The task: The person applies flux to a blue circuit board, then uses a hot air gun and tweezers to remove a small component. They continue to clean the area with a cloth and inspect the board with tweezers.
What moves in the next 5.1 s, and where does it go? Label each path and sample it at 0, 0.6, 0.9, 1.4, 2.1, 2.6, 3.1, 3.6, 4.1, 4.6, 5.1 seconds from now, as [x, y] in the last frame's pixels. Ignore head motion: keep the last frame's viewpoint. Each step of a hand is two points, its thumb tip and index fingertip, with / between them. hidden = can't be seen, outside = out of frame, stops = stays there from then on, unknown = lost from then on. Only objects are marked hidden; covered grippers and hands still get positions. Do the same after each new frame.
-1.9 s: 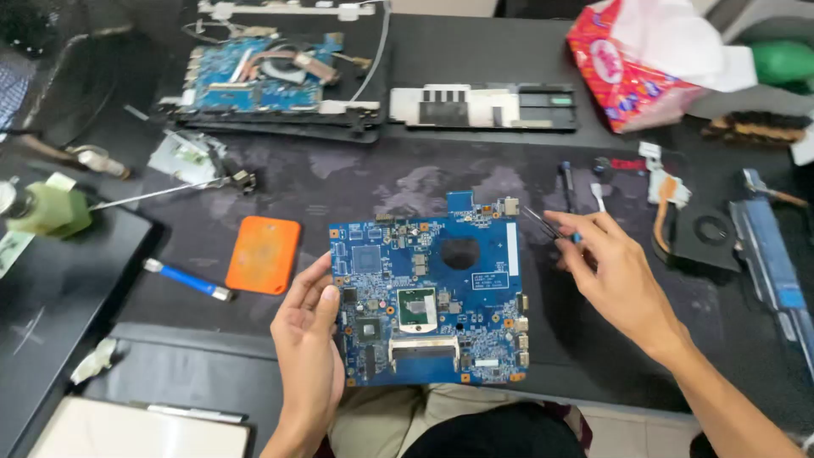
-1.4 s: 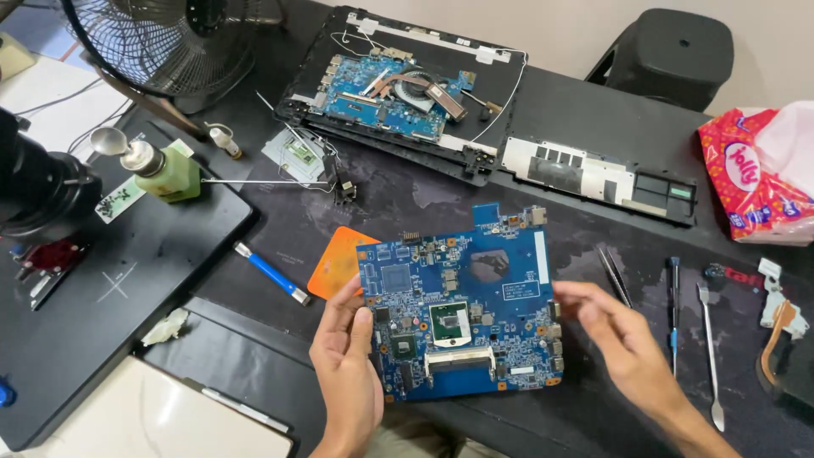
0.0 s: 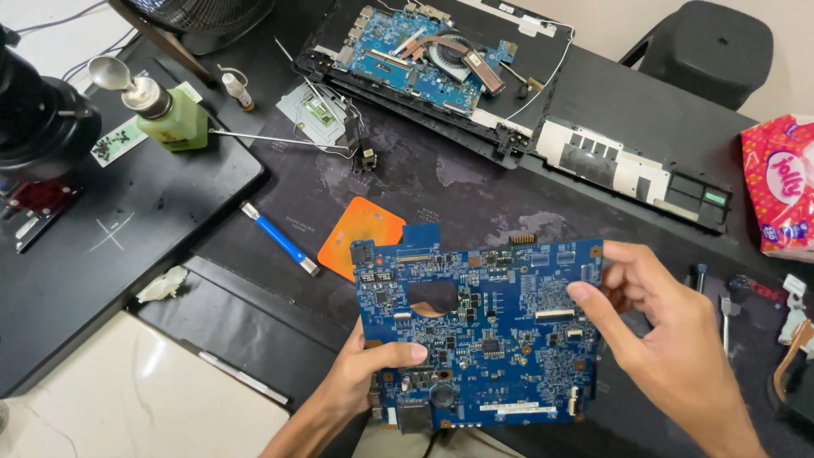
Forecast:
blue circuit board: [478, 333] [499, 359] [499, 361] [505, 376] [436, 330] [256, 365] [245, 370] [220, 393] stops
small flux bottle with white nozzle: [238, 90] [238, 90] [238, 90] [238, 90] [238, 90] [238, 90] [238, 90] [238, 90] [238, 90] [238, 90] [215, 87]
left hand: [416, 351]/[427, 307] [406, 350]/[437, 311] [408, 352]/[435, 316] [405, 366]/[439, 344] [362, 322]/[370, 315] [151, 428]/[150, 415] [168, 434]/[96, 404] [149, 393]/[111, 366] [120, 408]/[104, 412] [151, 401]/[136, 404] [152, 401]/[139, 403]
right hand: [579, 295]/[593, 257] [603, 324]/[611, 292] [603, 330]/[610, 299] [624, 351]/[634, 327] [499, 266]/[509, 251] [265, 290]/[283, 265] [259, 300]/[263, 276] [193, 177]/[199, 169] [180, 308]/[209, 297] [211, 162]/[200, 140] [188, 124]/[177, 98]

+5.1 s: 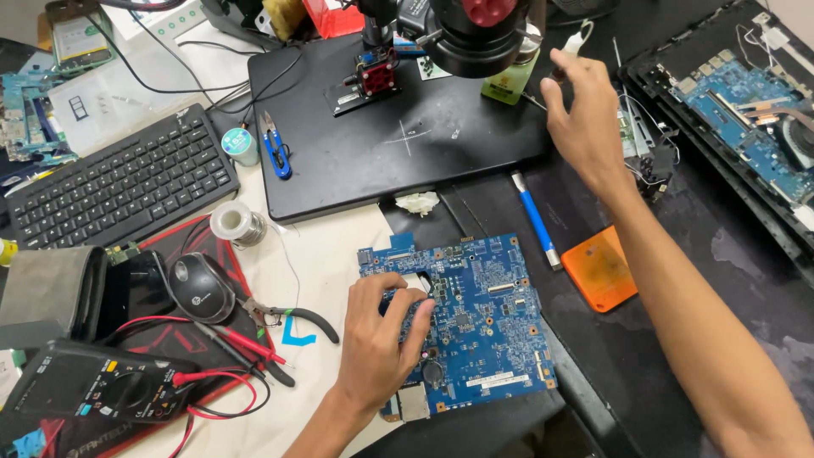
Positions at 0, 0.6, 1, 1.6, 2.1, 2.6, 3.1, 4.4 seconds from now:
small flux bottle with white nozzle: [567, 55] [474, 305] [475, 307] [502, 214] [506, 249] [500, 246] stops
left hand: [430, 305]/[419, 300] [434, 317]/[429, 303] [413, 302]/[411, 294] [417, 292]/[399, 256] [419, 296]/[395, 254] [420, 298]/[395, 252] [421, 301]/[396, 256] [394, 286]/[388, 252]
right hand: [547, 82]/[553, 54] [479, 323]/[480, 292] [487, 318]/[483, 289] [507, 223]/[503, 196] [504, 256]/[509, 232] [500, 254]/[501, 230] stops

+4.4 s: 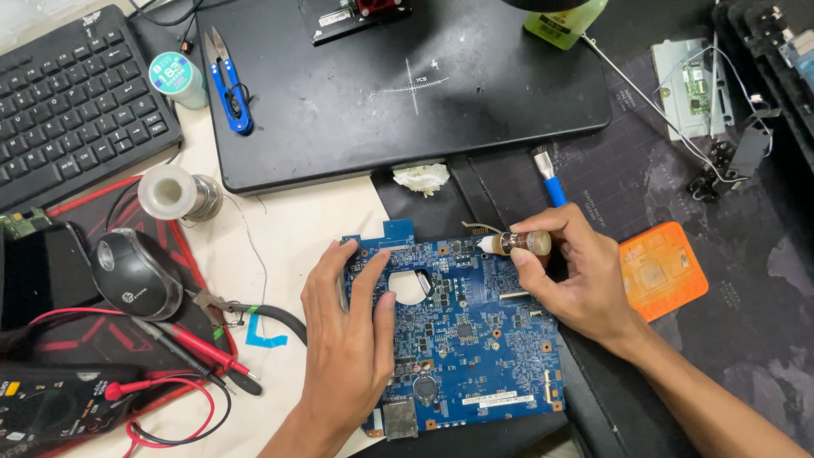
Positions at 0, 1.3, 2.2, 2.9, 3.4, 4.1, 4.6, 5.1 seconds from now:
blue circuit board: [453, 332] [453, 332] [453, 332] [453, 332] [430, 310] [428, 296] stops
metal tweezers: hidden hidden hidden hidden outside outside [695, 367] [617, 332]
small flux bottle with white nozzle: [516, 243] [512, 250] [526, 240] [604, 153] [584, 147] stops
left hand: [387, 298]/[381, 256] [391, 300]/[381, 258] [392, 299]/[382, 260] [392, 301]/[374, 260] [423, 322]/[420, 292] outside/[679, 444] outside/[565, 443] outside
right hand: [514, 253]/[524, 228] [510, 262]/[517, 235] [525, 255]/[531, 229] [606, 171]/[628, 146] [695, 357]/[698, 341] outside [615, 311]/[599, 283] [547, 283]/[548, 268]

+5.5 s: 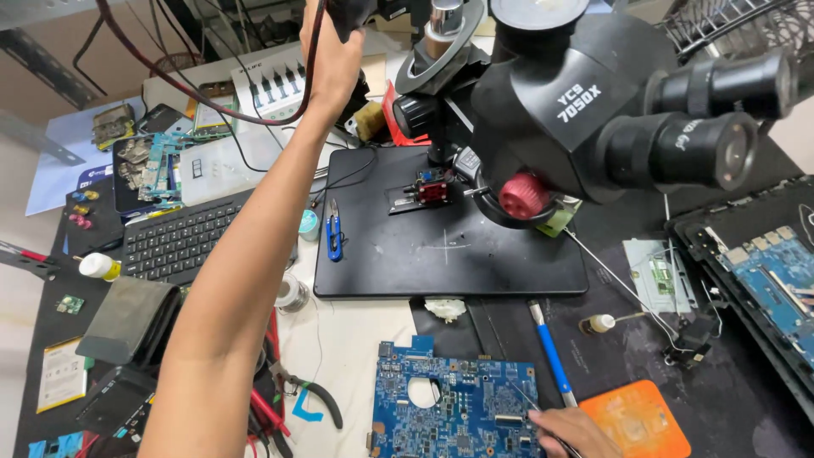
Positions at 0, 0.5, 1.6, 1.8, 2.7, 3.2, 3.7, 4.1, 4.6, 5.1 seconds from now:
metal tweezers: [549, 427] [561, 425] [584, 426] [578, 404] [541, 346] stops
black hot air gun with orange collar: [346, 13] [331, 5] [329, 351] [348, 358] [375, 316] [372, 319] [375, 324] [373, 324] [368, 320] [374, 327]
left hand: [357, 26]/outside outside [352, 294]/[348, 275] [383, 308]/[368, 285] [393, 306]/[376, 285] [394, 308]/[371, 290] [399, 311]/[379, 291] [397, 310]/[377, 289] [392, 306]/[372, 285] [397, 312]/[375, 289]
right hand: [541, 436]/[541, 413] [551, 429]/[548, 410] [570, 399]/[559, 381] [566, 378]/[556, 362] [534, 355]/[536, 339] [540, 350]/[546, 334] stops

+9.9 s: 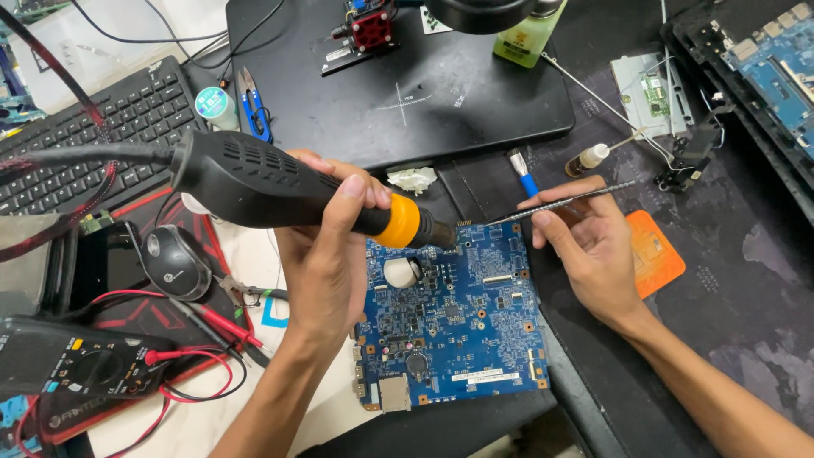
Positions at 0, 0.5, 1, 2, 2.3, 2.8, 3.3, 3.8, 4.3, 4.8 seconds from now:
black hot air gun with orange collar: [310, 193] [324, 200] [307, 193] [312, 196] [319, 198] [313, 196] [326, 200] [316, 197] [326, 201] [319, 199]
left hand: [358, 187]/[325, 165] [370, 194]/[337, 171] [354, 185]/[320, 165] [361, 188]/[327, 168] [367, 192]/[334, 167] [360, 189]/[325, 164] [373, 194]/[340, 169] [362, 189]/[327, 168] [373, 195]/[341, 170] [367, 190]/[331, 168]

